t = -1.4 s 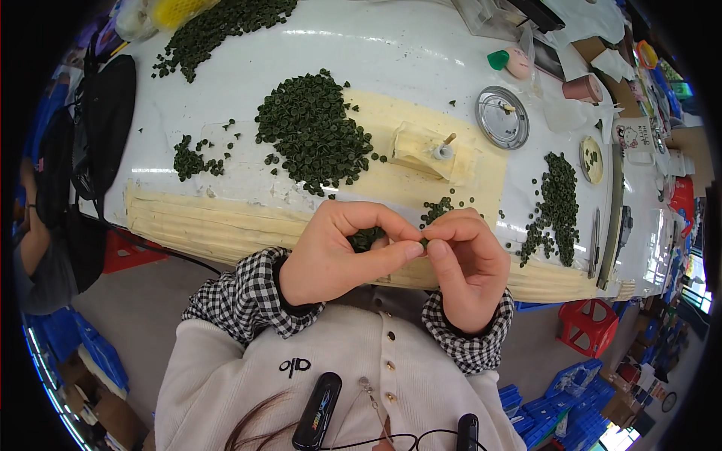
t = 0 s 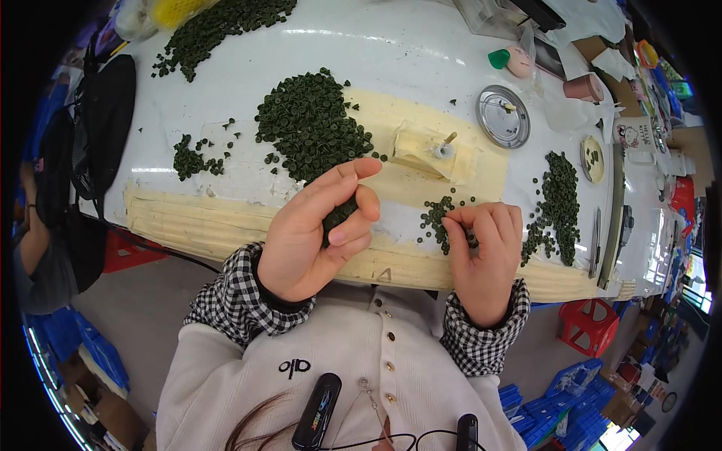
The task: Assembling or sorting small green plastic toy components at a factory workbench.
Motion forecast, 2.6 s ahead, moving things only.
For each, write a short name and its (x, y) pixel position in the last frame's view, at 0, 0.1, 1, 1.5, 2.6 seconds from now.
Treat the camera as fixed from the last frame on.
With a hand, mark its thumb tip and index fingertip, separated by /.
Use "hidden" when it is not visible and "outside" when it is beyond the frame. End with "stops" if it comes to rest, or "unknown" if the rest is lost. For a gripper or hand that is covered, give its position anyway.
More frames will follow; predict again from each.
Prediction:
handful of dark green plastic pieces: (338, 216) (345, 223) (359, 257) hidden (368, 239)
left hand: (345, 177)/(370, 177) (354, 182)/(381, 185) (399, 222)/(422, 224) (397, 221)/(419, 226) (415, 256)/(414, 259)
right hand: (453, 223)/(462, 220) (453, 222)/(461, 219) (442, 248)/(442, 228) (438, 257)/(442, 242) (421, 269)/(428, 248)

